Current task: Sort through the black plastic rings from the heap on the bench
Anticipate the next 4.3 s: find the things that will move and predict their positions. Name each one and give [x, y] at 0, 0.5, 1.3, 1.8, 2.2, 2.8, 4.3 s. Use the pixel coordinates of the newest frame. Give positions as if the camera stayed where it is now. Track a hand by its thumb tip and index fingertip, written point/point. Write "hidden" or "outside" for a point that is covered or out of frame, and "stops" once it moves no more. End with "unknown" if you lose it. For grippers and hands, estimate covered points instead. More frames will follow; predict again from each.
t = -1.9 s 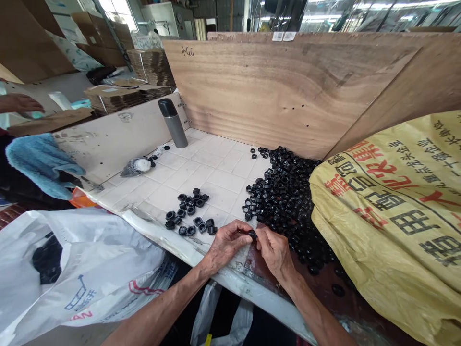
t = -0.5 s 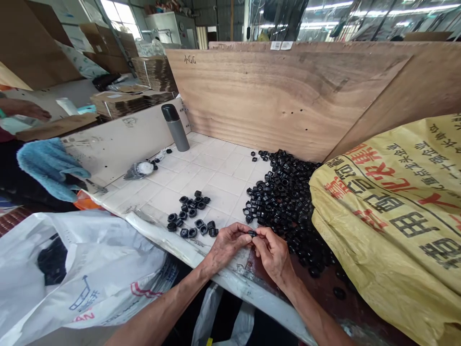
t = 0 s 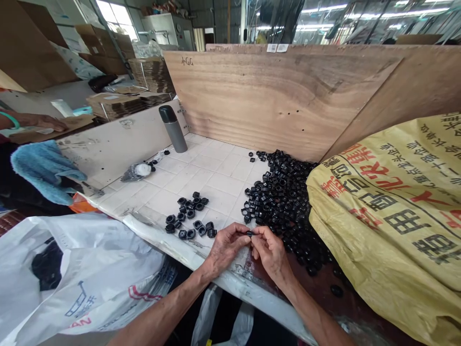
black plastic ring: [249, 234] [225, 234] [212, 231] stops
black plastic ring: hidden [248, 222] [248, 222] [244, 230] [249, 232] [251, 232] [253, 235]
left hand: [250, 237]/[249, 233] [227, 236]/[231, 229] [245, 233]/[243, 219] [243, 234]/[247, 226] [249, 237]/[255, 226] [251, 236]/[256, 227] [253, 240]/[257, 230]
right hand: [253, 236]/[252, 236] [265, 230]/[265, 232] [264, 236]/[265, 236] [259, 232]/[262, 230] [257, 235]/[259, 233] [256, 234]/[256, 229] [259, 234]/[259, 243]

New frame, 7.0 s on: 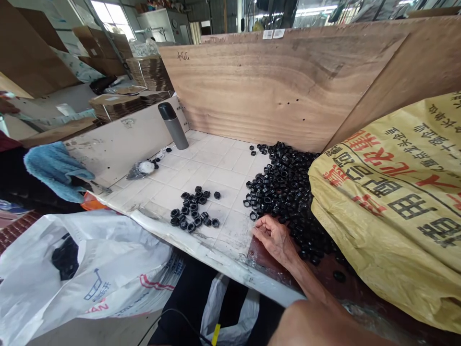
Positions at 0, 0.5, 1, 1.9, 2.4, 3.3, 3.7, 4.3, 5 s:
right hand: [255, 229]/[257, 230] [255, 229]/[257, 229] [263, 227]/[265, 229] [263, 225]/[258, 221] [262, 221]/[260, 217] [266, 220]/[265, 231] [265, 219]/[264, 225] [260, 225]/[259, 228] [259, 230]/[255, 230]

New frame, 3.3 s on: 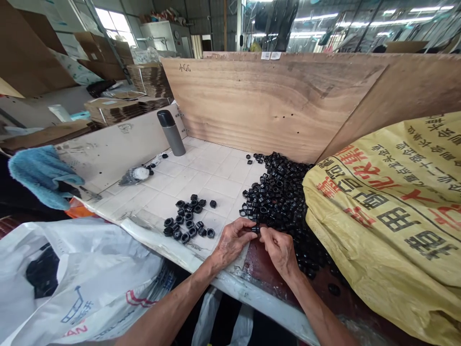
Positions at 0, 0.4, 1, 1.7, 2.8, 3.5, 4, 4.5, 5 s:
black plastic ring: [256, 229] [257, 233] [251, 237] [247, 238] hidden [217, 223] stops
left hand: [256, 234]/[255, 226] [257, 236]/[258, 229] [256, 243]/[254, 236] [250, 244]/[248, 240] [238, 225]/[240, 221] [255, 239]/[259, 228] [249, 230]/[249, 223] [252, 235]/[255, 227] [257, 237]/[258, 229]
right hand: [262, 231]/[261, 243] [261, 230]/[261, 236] [257, 237]/[255, 239] [255, 241]/[251, 242] [262, 235]/[258, 228] [270, 236]/[264, 232] [262, 238]/[258, 237] [260, 233]/[259, 224] [261, 233]/[258, 228]

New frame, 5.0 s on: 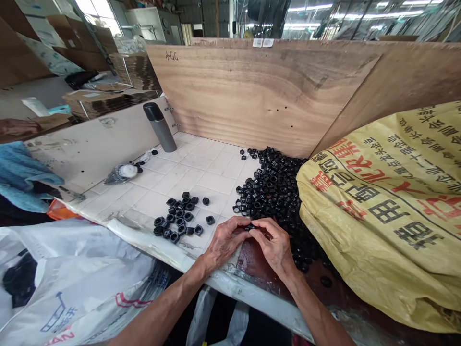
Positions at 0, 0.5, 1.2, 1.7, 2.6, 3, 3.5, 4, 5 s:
black plastic ring: [249, 227] [251, 228] [253, 227] [251, 226] [251, 227] [249, 228] [246, 226] [243, 227] [240, 220]
left hand: [250, 233]/[251, 225] [249, 236]/[251, 226] [251, 235]/[251, 225] [249, 232]/[250, 223] [249, 233]/[252, 225] [252, 231]/[252, 225] [243, 230]/[250, 223] [244, 232]/[250, 228] [240, 223]/[245, 217]
right hand: [254, 229]/[252, 224] [255, 231]/[253, 225] [260, 225]/[255, 228] [254, 229]/[255, 225] [255, 229]/[253, 224] [256, 230]/[248, 223] [254, 227]/[250, 230] [250, 222]/[250, 230] [245, 227]/[248, 229]

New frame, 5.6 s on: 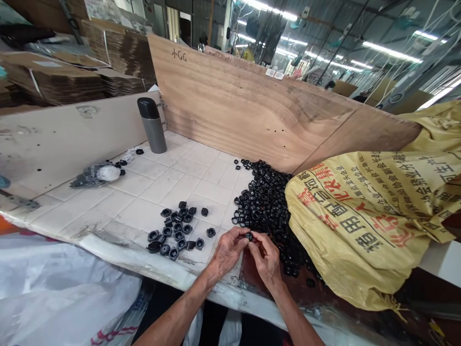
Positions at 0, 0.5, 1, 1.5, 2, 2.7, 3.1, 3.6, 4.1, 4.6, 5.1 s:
black plastic ring: [249, 236] [250, 241] [250, 242] [247, 245] hidden hidden [211, 244] hidden hidden hidden hidden
left hand: [249, 239]/[251, 232] [249, 245]/[255, 237] [251, 246]/[254, 239] [243, 250]/[248, 245] [229, 233]/[236, 225] [234, 240]/[240, 232] [237, 239]/[244, 234] [242, 237]/[240, 226] [249, 241]/[250, 233] stops
right hand: [254, 243]/[253, 240] [256, 238]/[252, 246] [255, 243]/[251, 241] [251, 246]/[249, 248] [254, 238]/[252, 234] [251, 242]/[250, 234] [253, 239]/[252, 234] [255, 236]/[255, 233] [255, 239]/[252, 235] [255, 239]/[255, 231] [256, 241]/[252, 237]

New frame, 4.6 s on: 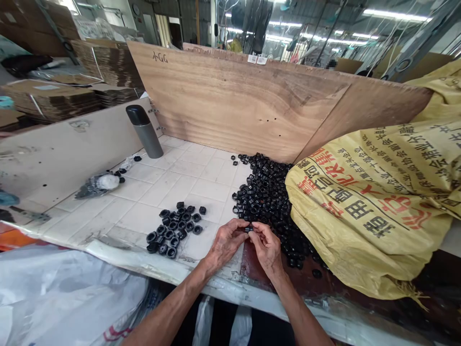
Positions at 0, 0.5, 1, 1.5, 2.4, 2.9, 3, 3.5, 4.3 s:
black plastic ring: [248, 229] [246, 231] [249, 229] [247, 229] [212, 235] [192, 239] stops
black plastic ring: hidden hidden hidden hidden [259, 225] [255, 230] [256, 229] [250, 232] [246, 231]
black plastic ring: hidden hidden hidden hidden hidden [239, 223] [237, 225] [232, 230] [239, 232]
left hand: [248, 234]/[249, 225] [249, 235]/[249, 227] [248, 235]/[249, 226] [246, 234]/[248, 225] [214, 231]/[216, 227] [236, 229]/[239, 231] [232, 230]/[236, 231] [231, 236]/[231, 233] [239, 237]/[244, 228]
right hand: [252, 233]/[252, 224] [253, 234]/[248, 231] [256, 231]/[250, 236] [251, 233]/[251, 232] [259, 227]/[259, 223] [255, 232]/[256, 229] [255, 231]/[257, 229] [250, 237]/[248, 234] [249, 236]/[247, 231]

